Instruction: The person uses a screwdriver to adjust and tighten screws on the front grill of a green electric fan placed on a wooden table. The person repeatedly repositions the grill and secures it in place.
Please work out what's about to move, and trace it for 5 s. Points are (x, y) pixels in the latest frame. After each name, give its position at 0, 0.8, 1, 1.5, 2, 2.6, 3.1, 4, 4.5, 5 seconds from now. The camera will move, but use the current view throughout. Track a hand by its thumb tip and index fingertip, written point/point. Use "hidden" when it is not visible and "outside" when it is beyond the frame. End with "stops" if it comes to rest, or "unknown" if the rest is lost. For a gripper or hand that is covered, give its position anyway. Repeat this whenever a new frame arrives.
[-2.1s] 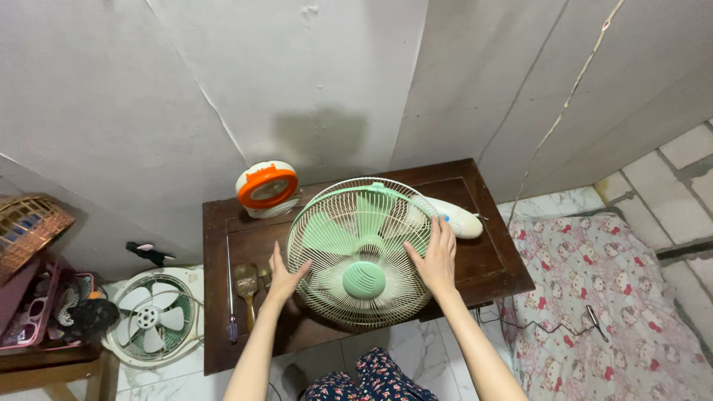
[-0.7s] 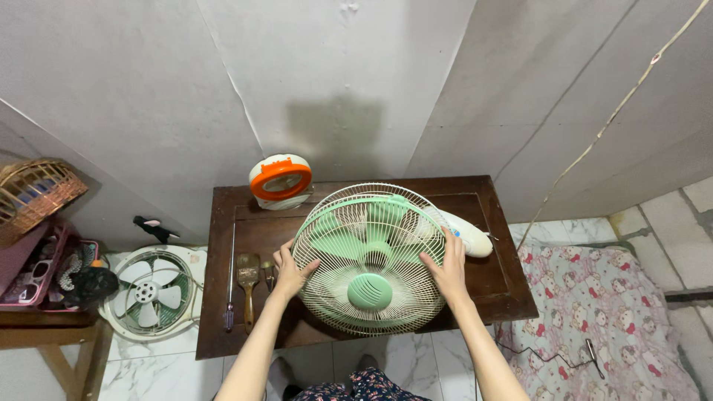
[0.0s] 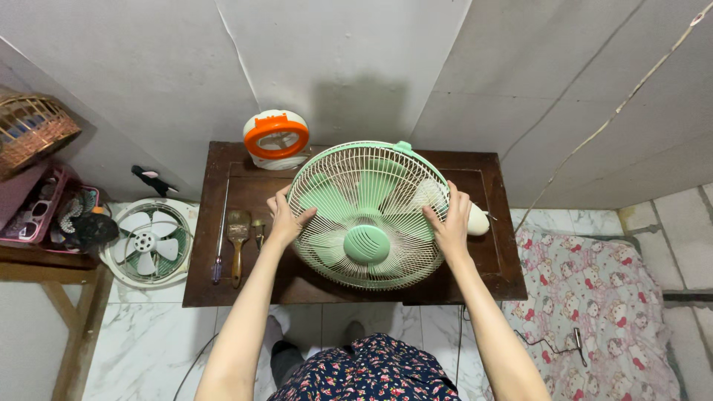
left hand: (318, 211)/(288, 184) (318, 214)/(288, 187) (318, 211)/(289, 186) (320, 208)/(288, 182) (318, 207)/(289, 183) (317, 206)/(289, 184) (316, 204)/(290, 184) (313, 205)/(287, 184) (308, 200)/(289, 186) (290, 185)/(294, 180)
right hand: (422, 207)/(451, 182) (421, 209)/(449, 186) (419, 207)/(448, 186) (410, 213)/(442, 193) (408, 211)/(447, 183) (431, 196)/(444, 183) (441, 184)/(442, 179) (439, 176)/(439, 172) stops

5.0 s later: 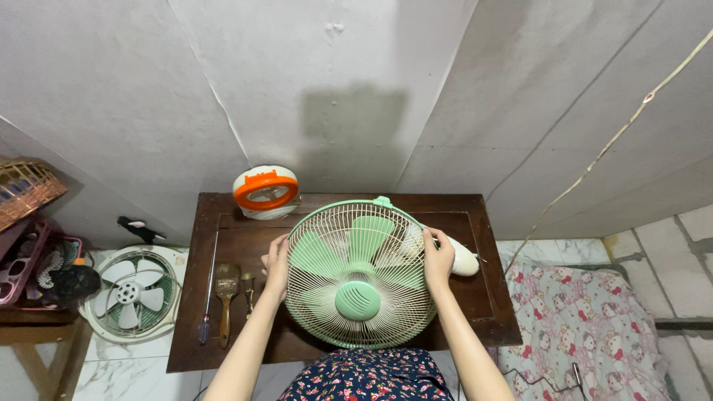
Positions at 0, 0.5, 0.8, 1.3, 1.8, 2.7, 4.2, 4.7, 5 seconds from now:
left hand: (283, 242)/(286, 236) (284, 238)/(287, 237) (285, 238)/(288, 235) (285, 239)/(288, 237) (283, 244)/(289, 239) (275, 271)/(280, 259) (295, 312)/(292, 296) (302, 321)/(292, 298) (298, 323)/(290, 303)
right hand: (426, 230)/(425, 230) (427, 230)/(426, 233) (427, 231)/(428, 235) (426, 233)/(427, 236) (430, 239)/(429, 233) (437, 267)/(443, 255) (443, 309)/(440, 294) (432, 316)/(433, 304) (429, 317)/(431, 307)

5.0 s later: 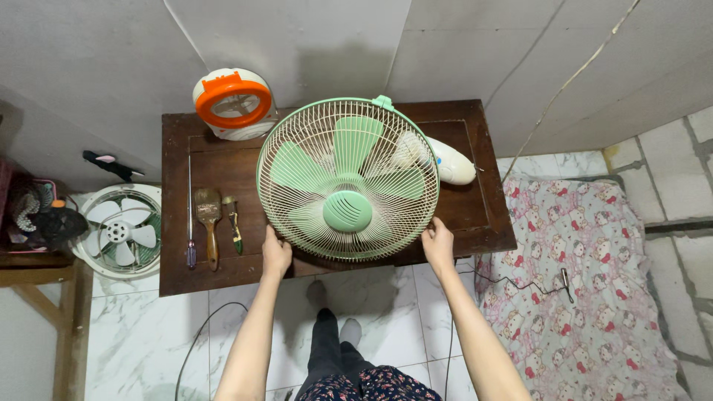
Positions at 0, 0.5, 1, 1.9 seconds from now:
left hand: (285, 242)/(274, 222) (287, 241)/(280, 232) (292, 245)/(289, 237) (308, 253)/(305, 244)
right hand: (424, 225)/(426, 216) (425, 224)/(427, 216) (417, 231)/(414, 228) (415, 234)/(410, 234)

